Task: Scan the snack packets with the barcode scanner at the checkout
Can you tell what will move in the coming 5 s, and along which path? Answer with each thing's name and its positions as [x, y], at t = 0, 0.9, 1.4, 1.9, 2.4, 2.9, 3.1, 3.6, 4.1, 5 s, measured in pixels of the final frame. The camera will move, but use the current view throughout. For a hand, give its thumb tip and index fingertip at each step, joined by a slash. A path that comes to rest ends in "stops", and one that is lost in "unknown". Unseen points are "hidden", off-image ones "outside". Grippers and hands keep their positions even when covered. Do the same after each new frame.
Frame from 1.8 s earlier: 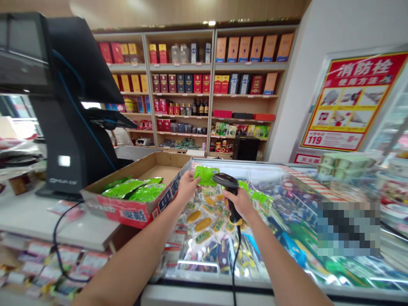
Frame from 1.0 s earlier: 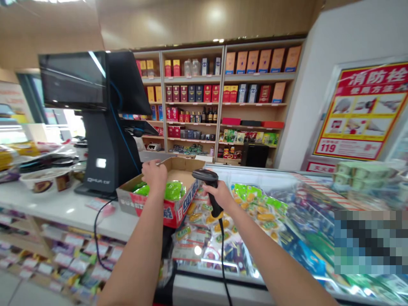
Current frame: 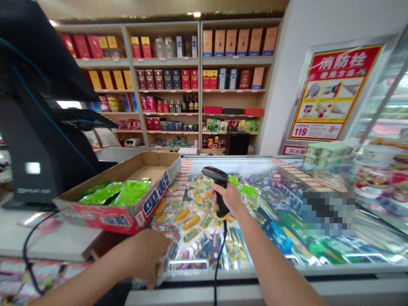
black barcode scanner: [219, 187] [216, 191] [215, 193] [211, 189] [189, 183] [209, 192] [208, 191] [207, 194] [205, 195] [201, 196]
small clear snack packet: [159, 268] [194, 180] [193, 181] [185, 171] hidden hidden hidden hidden hidden hidden
small clear snack packet: hidden hidden hidden hidden hidden hidden hidden [180, 178] [176, 176] [173, 170]
left hand: [152, 278]/[165, 256] [202, 186]/[195, 177] [201, 187]/[195, 178] [191, 178]/[188, 168] [159, 167]/[155, 154] [181, 193]/[183, 193] [181, 196]/[180, 195] [184, 179]/[181, 177] [181, 176]/[179, 173] [176, 173]/[175, 169]
right hand: [211, 184]/[213, 192] [208, 189]/[211, 197] [207, 192]/[211, 199] [203, 189]/[206, 197] [178, 183]/[183, 189] [201, 189]/[204, 197] [200, 190]/[204, 198] [199, 192]/[203, 198] [198, 198]/[201, 201] [192, 197]/[197, 201]

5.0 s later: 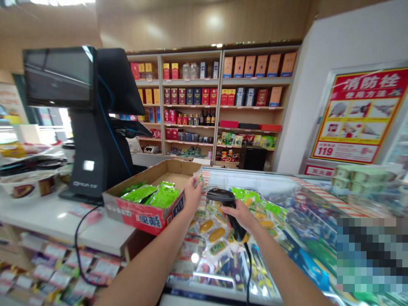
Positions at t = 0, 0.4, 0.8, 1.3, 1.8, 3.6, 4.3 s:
black barcode scanner: [228, 207] [219, 197] [231, 201] [235, 205] [233, 208] stops
left hand: [202, 182]/[200, 178] [179, 173]/[167, 167] [200, 184]/[204, 180] [213, 198]/[206, 197] [207, 189]/[203, 191] [203, 202]/[198, 205] [206, 187]/[202, 187]
right hand: [220, 207]/[223, 212] [211, 197]/[214, 203] [223, 199]/[226, 208] [227, 203]/[230, 211] [227, 209]/[229, 213] [225, 202]/[229, 212] [225, 209]/[227, 211]

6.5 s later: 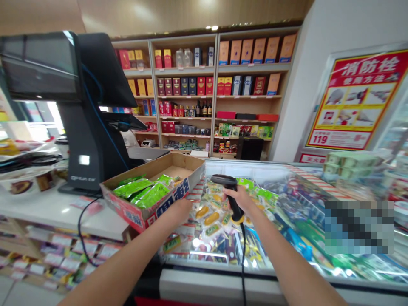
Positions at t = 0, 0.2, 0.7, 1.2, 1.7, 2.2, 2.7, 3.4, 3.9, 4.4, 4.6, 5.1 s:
black barcode scanner: [230, 192] [231, 195] [232, 197] [232, 197] [229, 196] [214, 181] [225, 186] [231, 192] [229, 194] [225, 194] [219, 186] [214, 175]
small clear snack packet: hidden [202, 191] [200, 179] [206, 181] [205, 178] hidden hidden hidden hidden hidden hidden hidden
small clear snack packet: hidden hidden hidden hidden hidden hidden [186, 235] [205, 181] [204, 182] [198, 170] [196, 166] hidden
left hand: [188, 211]/[189, 214] [201, 196]/[200, 197] [205, 180]/[202, 177] [211, 185]/[208, 176] [208, 182]/[208, 172] [182, 170]/[180, 156] [179, 245]/[180, 237] [211, 188]/[206, 176] [210, 188]/[205, 177] unknown
right hand: [222, 190]/[225, 198] [224, 194]/[226, 202] [225, 198]/[227, 201] [224, 196]/[226, 204] [222, 196]/[224, 204] [205, 181]/[208, 190] [217, 185]/[220, 192] [223, 190]/[225, 198] [220, 193]/[224, 202] [218, 194]/[221, 202] [210, 186]/[213, 193] [206, 173]/[208, 178]

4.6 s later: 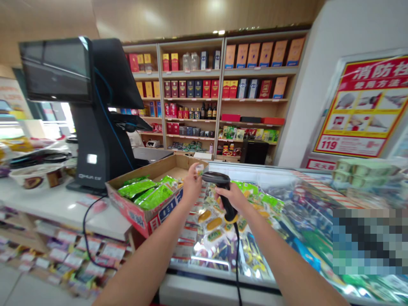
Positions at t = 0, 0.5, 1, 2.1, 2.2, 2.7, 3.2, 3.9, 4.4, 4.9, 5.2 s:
black barcode scanner: [222, 190] [218, 178] [237, 190] [233, 196] [235, 194] [236, 196] [236, 196] [214, 176] [238, 189] [235, 192] [236, 193]
small clear snack packet: hidden hidden [210, 186] [206, 176] [205, 175] [206, 176] [208, 180] [173, 173] hidden hidden hidden
left hand: [202, 177]/[199, 164] [195, 172]/[194, 160] [216, 196]/[216, 193] [210, 179]/[208, 177] [211, 179]/[208, 178] [213, 179]/[209, 178] [214, 178]/[209, 180] [185, 159]/[185, 160] [217, 181]/[214, 177] [215, 194]/[209, 188] [216, 182]/[212, 184]
right hand: [214, 189]/[217, 197] [209, 176]/[211, 182] [230, 187]/[231, 196] [226, 194]/[229, 200] [228, 193]/[230, 198] [228, 196]/[231, 200] [228, 197]/[232, 202] [207, 177]/[210, 183] [230, 185]/[232, 193] [227, 190]/[231, 195] [228, 191]/[232, 197]

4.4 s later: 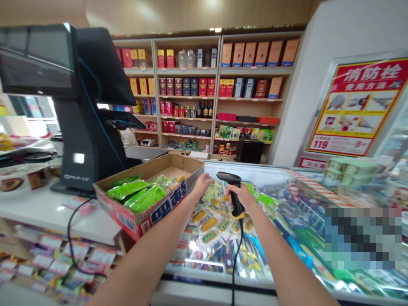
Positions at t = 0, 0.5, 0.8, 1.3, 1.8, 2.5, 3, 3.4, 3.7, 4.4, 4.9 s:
black barcode scanner: [233, 189] [230, 191] [231, 193] [232, 194] [232, 194] [206, 171] [233, 189] [234, 191] [232, 192] [228, 199] [228, 198]
small clear snack packet: hidden [205, 188] [205, 184] [205, 178] [205, 177] [158, 175] hidden hidden hidden hidden hidden
small clear snack packet: hidden hidden hidden hidden hidden hidden [219, 194] [218, 196] [203, 183] [200, 180] [201, 184]
left hand: [212, 180]/[209, 176] [211, 194]/[204, 188] [211, 181]/[207, 184] [211, 177]/[206, 175] [212, 176]/[207, 174] [164, 155]/[168, 156] [219, 196]/[222, 191] [214, 205]/[218, 198] [208, 184]/[205, 187] [204, 177]/[203, 177] [204, 177]/[203, 177]
right hand: [225, 185]/[227, 193] [222, 190]/[226, 195] [223, 190]/[227, 197] [225, 194]/[227, 197] [225, 194]/[229, 201] [199, 169]/[201, 173] [226, 184]/[227, 191] [226, 187]/[229, 196] [224, 191]/[227, 198] [220, 200]/[224, 204] [221, 200]/[225, 202]

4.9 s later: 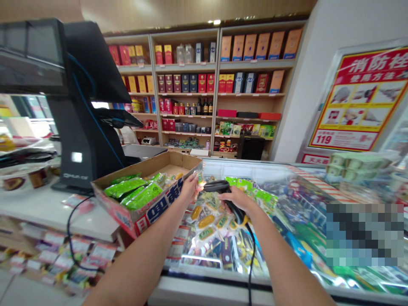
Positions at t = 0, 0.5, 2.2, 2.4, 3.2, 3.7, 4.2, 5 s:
black barcode scanner: [225, 195] [213, 176] [227, 189] [228, 190] [226, 192] [215, 177] [220, 180] [228, 191]
small clear snack packet: hidden hidden [203, 185] [201, 178] [197, 175] [188, 163] hidden hidden
right hand: [218, 197]/[222, 200] [205, 176]/[207, 179] [220, 187]/[223, 194] [220, 189]/[223, 193] [218, 194]/[221, 197] [206, 176]/[209, 180] [212, 178]/[215, 184] [220, 191]/[223, 198]

